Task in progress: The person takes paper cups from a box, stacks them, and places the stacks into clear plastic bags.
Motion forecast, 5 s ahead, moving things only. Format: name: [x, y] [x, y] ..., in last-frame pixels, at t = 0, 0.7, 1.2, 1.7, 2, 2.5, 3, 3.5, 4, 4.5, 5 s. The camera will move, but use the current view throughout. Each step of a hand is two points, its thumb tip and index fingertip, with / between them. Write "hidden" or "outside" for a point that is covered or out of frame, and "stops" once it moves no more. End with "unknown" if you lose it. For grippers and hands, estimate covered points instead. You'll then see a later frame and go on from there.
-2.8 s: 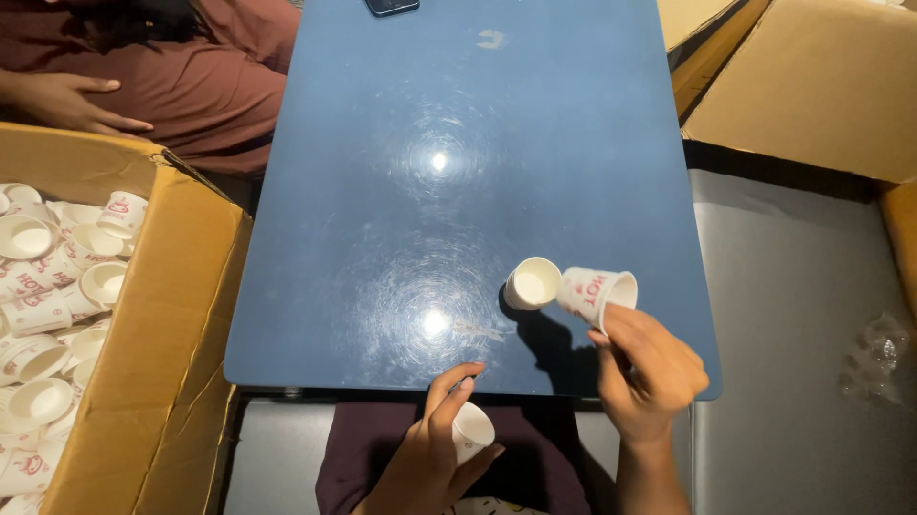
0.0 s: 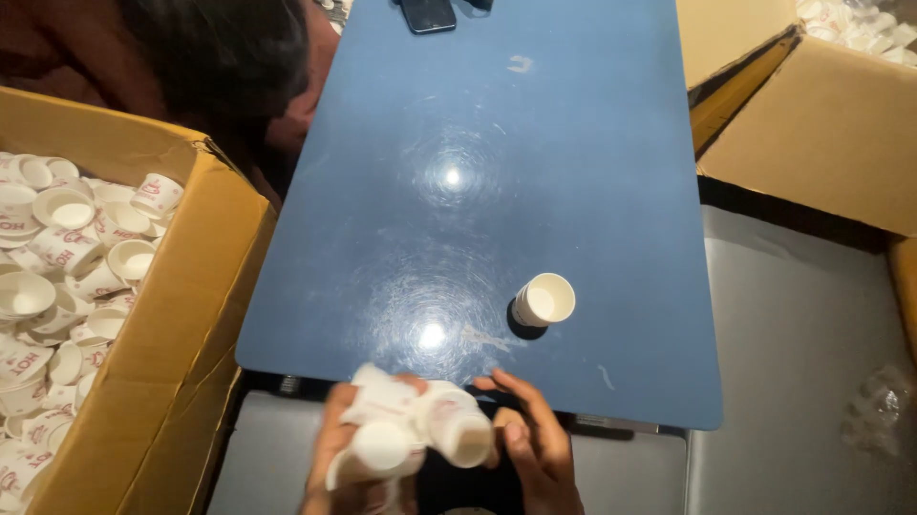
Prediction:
bunch of paper cups: [408, 425] [450, 419] [451, 367] [434, 332] [428, 330] [424, 324] [426, 327] [435, 335] [466, 369] [458, 400] [457, 386]
paper cup: hidden hidden hidden [505, 346] [499, 337] [604, 317] [555, 293] hidden hidden hidden hidden
left hand: outside/[407, 469] [434, 407]/[440, 354] [455, 356]/[449, 307] [409, 324]/[449, 280] [389, 316]/[432, 272] [379, 314]/[421, 269] [386, 313]/[422, 267] [442, 332]/[433, 275] [466, 424]/[483, 369] [421, 411]/[494, 388] [438, 424]/[503, 374]
right hand: [516, 417]/[508, 381] [516, 447]/[549, 420] [480, 402]/[493, 395] [479, 369]/[501, 364] [476, 363]/[511, 342] [597, 350]/[613, 336] [568, 323]/[560, 299] [526, 361]/[542, 332] [520, 348]/[522, 331] [528, 355]/[518, 344] [527, 372]/[538, 365]

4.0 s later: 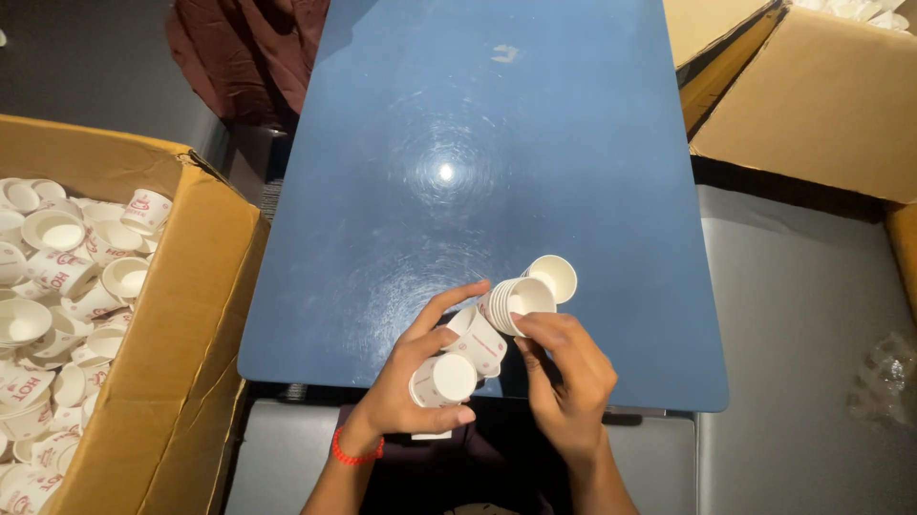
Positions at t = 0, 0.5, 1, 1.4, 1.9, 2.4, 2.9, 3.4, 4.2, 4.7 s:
bunch of paper cups: [466, 358] [459, 388] [457, 374] [453, 356] [456, 373] [451, 361] [450, 363] [445, 364] [442, 376] [433, 366]
paper cup: hidden hidden [535, 326] [584, 263] hidden hidden hidden hidden hidden hidden
left hand: [467, 412]/[483, 356] [422, 402]/[495, 375] [439, 414]/[502, 360] [431, 397]/[486, 306] [437, 429]/[493, 368] [424, 410]/[487, 340] [424, 413]/[487, 337] [424, 413]/[483, 344] [420, 429]/[481, 371] [408, 420]/[477, 343]
right hand: [519, 333]/[520, 316] [527, 340]/[517, 330] [527, 358]/[538, 350] [595, 295]/[589, 277] [521, 354]/[515, 339] [590, 313]/[598, 306] [523, 342]/[520, 319] [598, 287]/[602, 276] [509, 357]/[509, 338] [589, 280]/[581, 272]

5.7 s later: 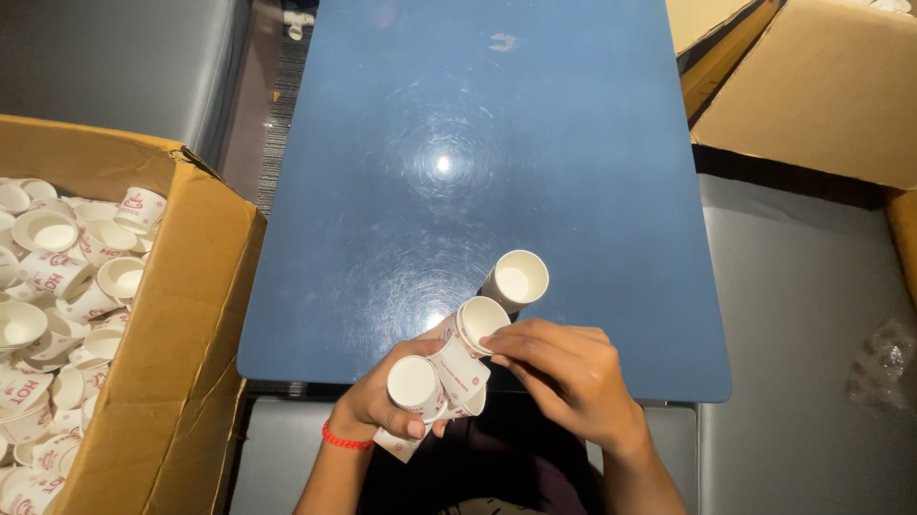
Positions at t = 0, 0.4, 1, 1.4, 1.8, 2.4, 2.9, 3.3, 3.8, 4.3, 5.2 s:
paper cup: [483, 323] [540, 265] hidden hidden hidden hidden hidden hidden hidden hidden hidden
paper cup: hidden hidden [524, 304] [530, 275] hidden hidden hidden hidden hidden hidden hidden
paper cup: hidden hidden hidden hidden hidden hidden hidden [603, 289] [551, 271] hidden hidden
left hand: [415, 427]/[476, 371] [413, 421]/[479, 348] [417, 419]/[483, 323] [414, 413]/[484, 350] [447, 435]/[490, 360] [385, 362]/[466, 336] [466, 389]/[491, 319] [429, 347]/[463, 311] [429, 347]/[467, 316] [436, 352]/[473, 321] [443, 338]/[480, 326]
right hand: [503, 354]/[496, 339] [554, 284]/[549, 273] [548, 330]/[549, 315] [533, 305]/[543, 283] [527, 372]/[531, 357] [523, 333]/[535, 330] [495, 367]/[506, 342] [625, 318]/[655, 305] [559, 309]/[571, 303] [549, 329]/[547, 314] [520, 356]/[519, 336]

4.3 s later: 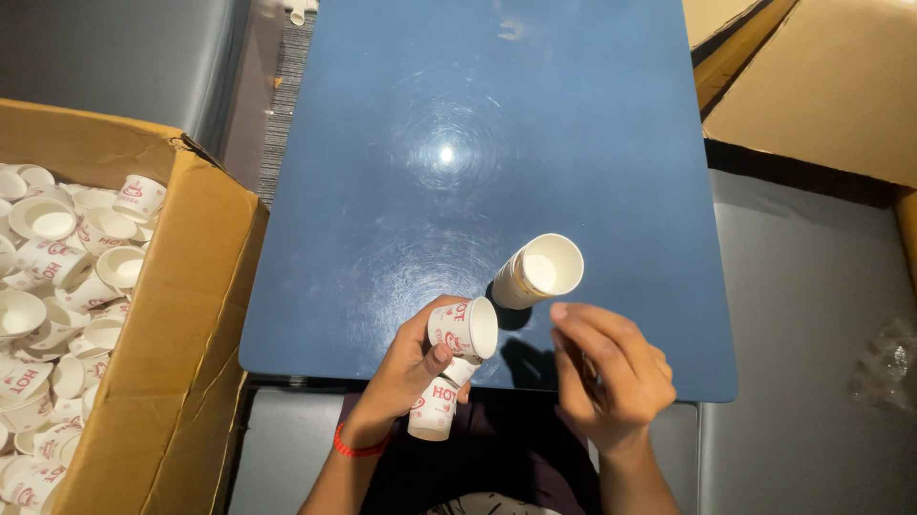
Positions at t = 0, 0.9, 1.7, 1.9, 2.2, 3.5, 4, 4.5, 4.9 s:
stack of paper cups: [537, 273] [537, 273] [524, 278] [541, 274] [523, 290] [441, 305] [442, 306] [443, 305] [421, 298]
bunch of paper cups: [453, 363] [449, 381] [431, 407] [231, 416] hidden hidden hidden hidden hidden
left hand: [440, 349]/[477, 317] [448, 334]/[484, 322] [437, 325]/[463, 314] [126, 397]/[125, 350] [283, 345]/[213, 314] [421, 285]/[450, 268] [428, 283]/[457, 267] [427, 285]/[454, 265] [392, 278]/[428, 255]
right hand: [556, 326]/[554, 312] [526, 354]/[526, 334] [511, 309]/[527, 271] [521, 297]/[549, 263] [531, 291]/[539, 270] unknown

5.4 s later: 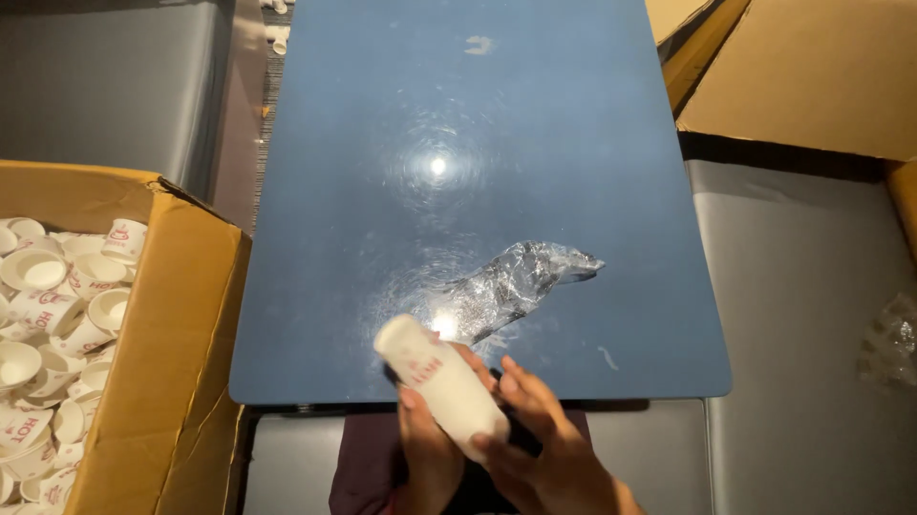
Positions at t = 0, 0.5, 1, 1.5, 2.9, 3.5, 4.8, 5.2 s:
stack of paper cups: [441, 386] [606, 410] [581, 433] [532, 420] [530, 394] [531, 390] [513, 350] [495, 342]
clear plastic bag: [509, 286] [509, 286] [431, 256] [484, 252] [490, 238] [482, 253] [508, 295] [498, 297]
left hand: [398, 396]/[461, 355] [407, 327]/[460, 282] [466, 301]/[476, 268] [480, 318]/[497, 282] [479, 314]/[487, 292] [491, 353]/[512, 314] [491, 385]/[497, 363] [461, 387]/[468, 360]
right hand: [490, 452]/[487, 420] [668, 490]/[628, 394] [601, 424]/[560, 375] [522, 459]/[522, 424] [524, 428]/[520, 400] [526, 417]/[524, 379] [526, 402]/[550, 354] [507, 415]/[523, 373]

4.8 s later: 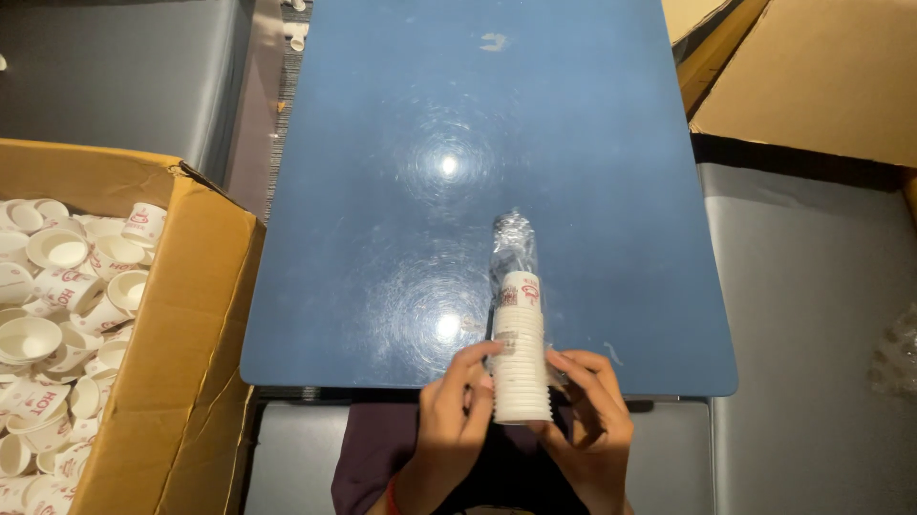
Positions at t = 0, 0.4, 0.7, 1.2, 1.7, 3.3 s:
stack of paper cups: [520, 348] [501, 340] [486, 347] [526, 337] [495, 333] [496, 430]
clear plastic bag: [516, 293] [506, 295] [475, 322] [529, 349] [504, 360] [499, 427]
left hand: [497, 381]/[504, 359] [467, 383]/[475, 357] [485, 416]/[493, 392] [571, 490]/[578, 472] [520, 402]/[532, 384] [520, 431]/[521, 349]
right hand: [531, 400]/[557, 352] [512, 412]/[529, 371] [532, 397]/[544, 385] [556, 372]/[576, 377] [546, 401]/[549, 391] [524, 438]/[531, 400]

